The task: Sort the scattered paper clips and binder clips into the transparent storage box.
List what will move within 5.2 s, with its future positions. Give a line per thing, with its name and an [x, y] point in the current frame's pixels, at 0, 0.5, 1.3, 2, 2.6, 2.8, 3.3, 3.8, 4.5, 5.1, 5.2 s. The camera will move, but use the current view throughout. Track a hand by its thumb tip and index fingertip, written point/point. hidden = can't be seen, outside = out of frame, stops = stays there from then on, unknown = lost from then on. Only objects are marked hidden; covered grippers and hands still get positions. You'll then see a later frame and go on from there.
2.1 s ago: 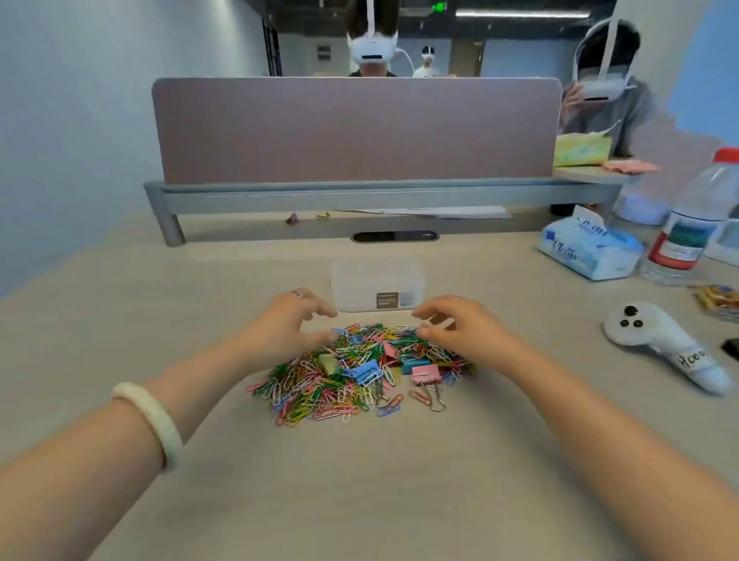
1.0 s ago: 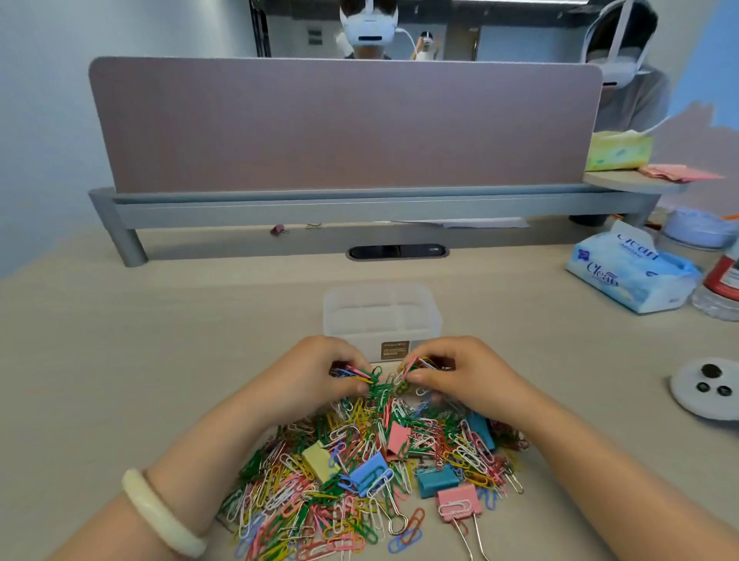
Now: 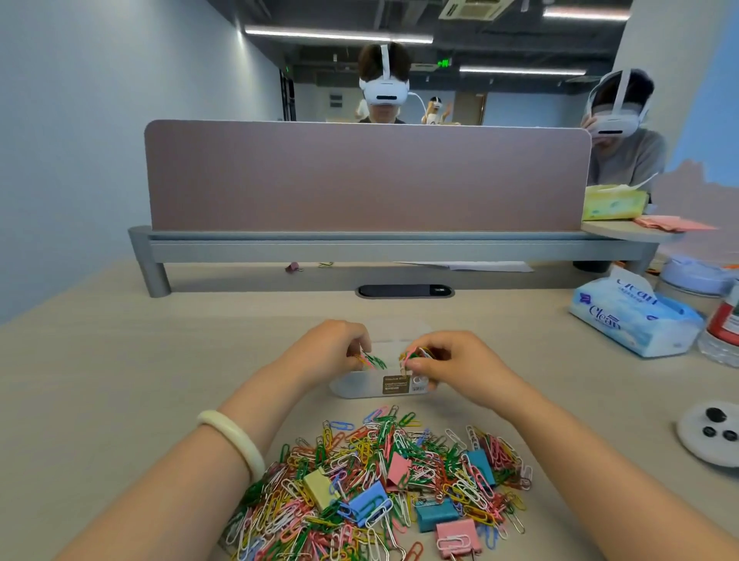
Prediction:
pile of colorful paper clips: [375, 486] [375, 486] [362, 506] [372, 500] [372, 500] [372, 500] [372, 500] [372, 500] [369, 504] [377, 513] [376, 515]
left hand: [362, 361]/[368, 349] [345, 368]/[354, 364] [331, 470]/[354, 435] [337, 435]/[348, 412] [342, 429]/[355, 405] [346, 413]/[359, 391] [369, 330]/[374, 316] [355, 374]/[364, 369] outside/[335, 446] [347, 481]/[370, 428] [344, 483]/[369, 423]
right hand: [405, 363]/[400, 363] [369, 363]/[362, 345] [356, 472]/[343, 428] [377, 391]/[373, 392] [357, 360]/[368, 359] [353, 355]/[372, 366] [386, 356]/[382, 357] [395, 372]/[388, 373] [417, 488]/[389, 439] [390, 489]/[386, 462] [388, 487]/[395, 466]

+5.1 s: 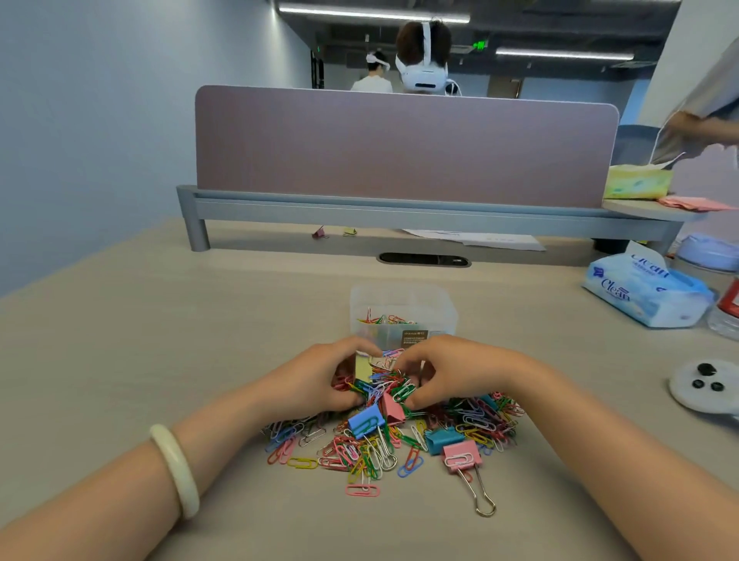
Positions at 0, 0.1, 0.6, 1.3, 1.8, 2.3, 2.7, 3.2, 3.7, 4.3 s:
left hand: [364, 395]/[385, 355] [361, 396]/[385, 349] [346, 377]/[385, 334] [352, 357]/[366, 342] [365, 302]/[372, 290] [375, 299]/[380, 285] [386, 318]/[393, 301] [373, 415]/[402, 356] [374, 387]/[382, 374] [363, 368]/[368, 368]
right hand: [399, 402]/[398, 384] [398, 400]/[405, 387] [400, 377]/[396, 375] [376, 282]/[380, 282] [416, 276]/[390, 284] [426, 309]/[405, 317] [415, 374]/[402, 355] [414, 408]/[400, 362] [406, 365]/[399, 363] [383, 377]/[382, 346]

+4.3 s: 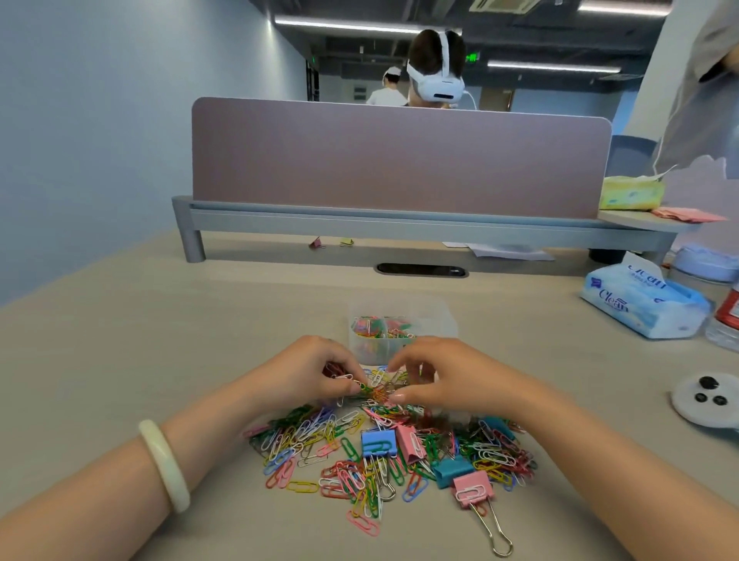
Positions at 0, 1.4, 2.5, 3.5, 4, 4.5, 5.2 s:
pile of colorful paper clips: [390, 445] [395, 438] [413, 446] [406, 441] [413, 444] [405, 447] [405, 446]
left hand: [363, 385]/[368, 384] [374, 303]/[373, 298] [390, 471]/[383, 381] [381, 432]/[407, 387] [383, 419]/[404, 409] [374, 388]/[386, 382] [375, 330]/[387, 318]
right hand: [385, 395]/[383, 362] [398, 309]/[399, 308] [407, 388]/[393, 374] [422, 432]/[402, 388] [408, 418]/[396, 392] [389, 414]/[394, 390] [411, 411]/[410, 394]

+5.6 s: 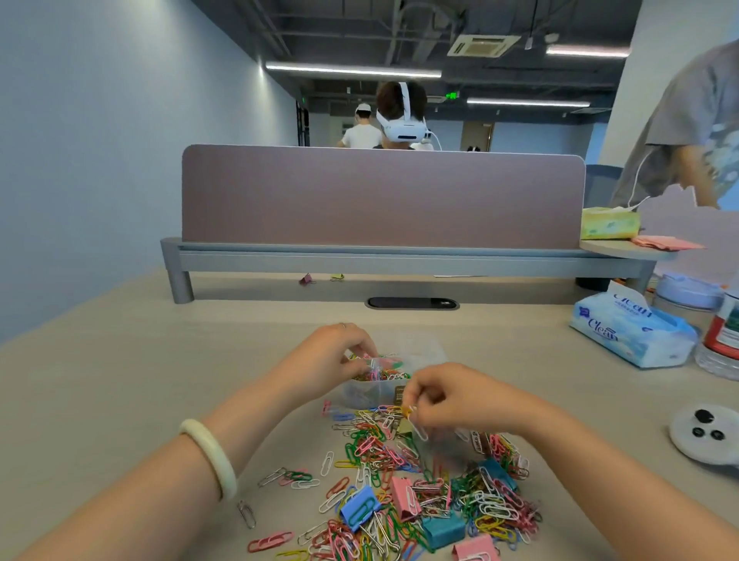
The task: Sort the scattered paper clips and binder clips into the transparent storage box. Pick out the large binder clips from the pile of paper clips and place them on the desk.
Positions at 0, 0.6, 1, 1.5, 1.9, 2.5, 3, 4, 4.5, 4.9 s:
blue binder clip: [359, 507] [359, 507] [359, 507] [365, 492] [370, 486] [290, 392] [235, 411] stops
yellow binder clip: [405, 425] [405, 425] [405, 425] [424, 422] [430, 420] [380, 397] [301, 400] [303, 406] stops
pink binder clip: [405, 496] [405, 496] [405, 496] [405, 496] [405, 496] [405, 496] [405, 496] [409, 489] [409, 485] [403, 481]
teal binder clip: [498, 474] [498, 474] [498, 474] hidden hidden hidden hidden [490, 469] [473, 461] [464, 434]
left hand: [367, 361]/[375, 356] [331, 408]/[333, 400] [366, 462]/[372, 428] [371, 512]/[375, 475] [378, 512]/[387, 480] [297, 389]/[299, 386] [240, 390]/[235, 404] [427, 499]/[427, 462] [418, 492]/[436, 473] [415, 487]/[418, 473]
right hand: [417, 416]/[405, 414] [388, 345]/[376, 348] [404, 426]/[399, 410] [411, 436]/[399, 404] [413, 431]/[405, 410] [368, 381]/[370, 383] [284, 380]/[289, 382] [477, 479]/[473, 458] [460, 468]/[474, 445] [452, 428]/[466, 420]

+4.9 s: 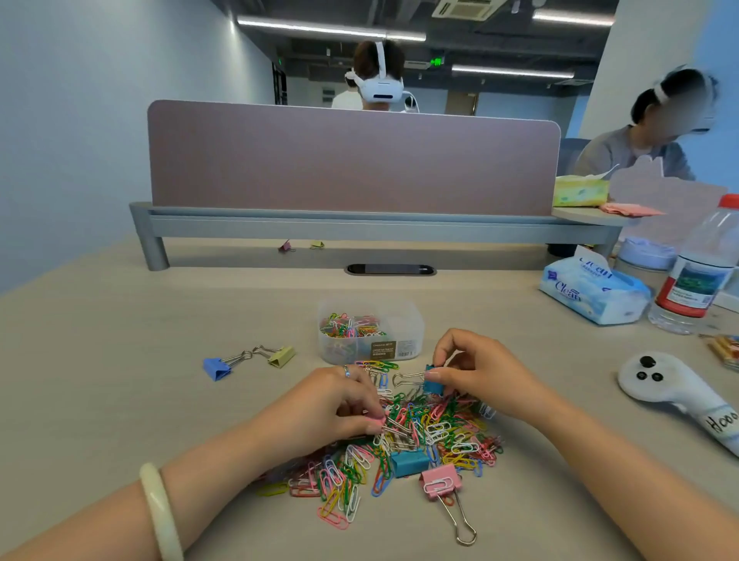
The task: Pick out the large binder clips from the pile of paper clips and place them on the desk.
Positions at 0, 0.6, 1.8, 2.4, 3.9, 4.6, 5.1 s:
pink binder clip: [376, 421] [324, 364] [240, 370] [249, 385] [225, 384] stops
teal binder clip: [434, 381] [407, 367] [273, 347] stops
teal binder clip: [410, 463] [410, 463] [410, 463] [410, 463] [405, 453] [366, 363] [231, 335]
pink binder clip: [440, 481] [440, 481] [440, 481] [440, 481] [428, 463] [409, 365] [278, 335]
left hand: [388, 427]/[391, 416] [325, 348]/[329, 357] [238, 377]/[229, 353] [255, 394]/[274, 367] [403, 464]/[421, 439] [352, 355]/[374, 356] [220, 341]/[229, 331]
right hand: [423, 376]/[436, 368] [407, 355]/[401, 352] [368, 345]/[361, 349] [285, 359]/[283, 364] [423, 470]/[426, 456] [410, 365]/[407, 358] [280, 323]/[271, 315]

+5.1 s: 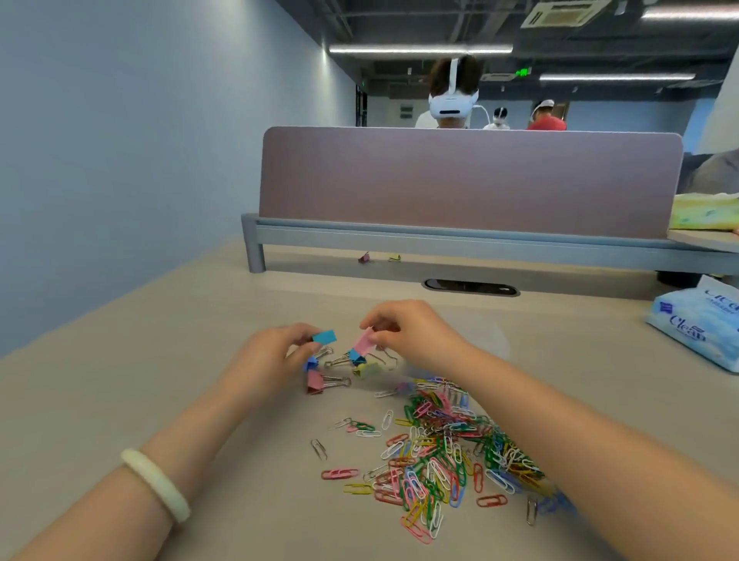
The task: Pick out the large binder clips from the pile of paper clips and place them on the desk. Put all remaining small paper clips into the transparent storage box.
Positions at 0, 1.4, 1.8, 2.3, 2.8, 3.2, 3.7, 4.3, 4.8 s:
teal binder clip: [324, 338] [326, 368] stops
pink binder clip: [365, 342] [347, 368] stops
pile of colorful paper clips: [439, 453] [480, 445] [469, 436] [471, 436] [465, 445] [465, 445] [465, 445] [465, 445] [449, 436]
left hand: [315, 342]/[321, 333] [458, 471]/[459, 372] [468, 454]/[471, 404] [447, 417]/[452, 403] [443, 409]/[448, 396] [446, 381]/[455, 373] [437, 317]/[435, 309] [449, 359]/[452, 351] [449, 453]/[451, 395]
right hand: [368, 331]/[360, 323] [500, 403]/[489, 368] [477, 453]/[463, 403] [468, 393]/[461, 381] [435, 322]/[431, 311] [460, 307]/[442, 297] [488, 374]/[472, 374] [463, 414]/[452, 382] [454, 451]/[440, 395]

